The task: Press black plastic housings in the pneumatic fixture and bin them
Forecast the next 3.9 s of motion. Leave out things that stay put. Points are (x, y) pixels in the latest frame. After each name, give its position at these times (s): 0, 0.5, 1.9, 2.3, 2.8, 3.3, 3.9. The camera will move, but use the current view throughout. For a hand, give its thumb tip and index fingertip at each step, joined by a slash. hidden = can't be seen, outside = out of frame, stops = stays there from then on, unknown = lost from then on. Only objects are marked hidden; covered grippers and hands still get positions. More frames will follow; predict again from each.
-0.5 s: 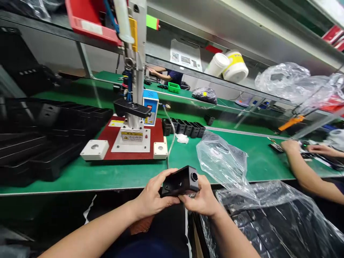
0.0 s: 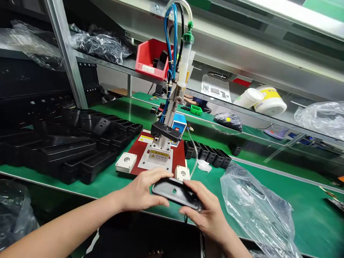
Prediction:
black plastic housing: (176, 193) (169, 128) (167, 128) (167, 128) (170, 129) (172, 136) (191, 156)
left hand: (170, 207)/(174, 176) (164, 116)/(166, 116) (159, 116)/(165, 118) (159, 116)/(166, 119) (160, 114)/(164, 119) (155, 117)/(158, 128) (191, 169)/(186, 161)
right hand: (181, 208)/(183, 180) (173, 128)/(175, 121) (177, 128)/(175, 122) (177, 129)/(174, 123) (173, 135)/(178, 129) (173, 142)/(177, 136) (193, 173)/(193, 161)

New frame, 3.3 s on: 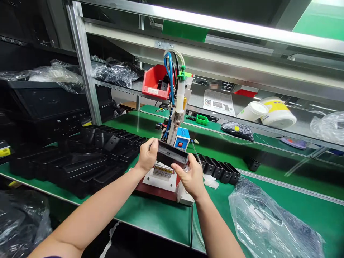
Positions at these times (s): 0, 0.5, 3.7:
black plastic housing: (172, 156) (191, 175) hidden
left hand: (157, 138)/(160, 147) (191, 189)/(188, 180) outside
right hand: (172, 163)/(177, 155) (193, 194)/(194, 180) outside

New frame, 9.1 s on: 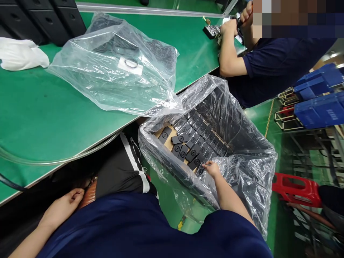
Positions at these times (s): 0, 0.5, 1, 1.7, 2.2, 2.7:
right hand: (206, 159)/(207, 163) (210, 156)/(211, 157) (206, 164)/(207, 165) (211, 160)/(212, 162) unknown

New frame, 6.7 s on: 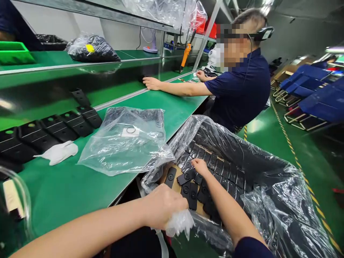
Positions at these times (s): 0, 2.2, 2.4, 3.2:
crumpled wad of clear plastic film: (180, 223) hidden (174, 190) (172, 187)
clear plastic film strip: hidden hidden (195, 153) (189, 162)

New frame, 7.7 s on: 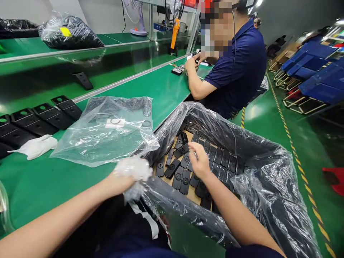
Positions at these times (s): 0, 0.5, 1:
crumpled wad of clear plastic film: (133, 174) (125, 173) (118, 171)
right hand: (190, 154)/(187, 152) (194, 152)/(195, 153) (199, 143)/(199, 145)

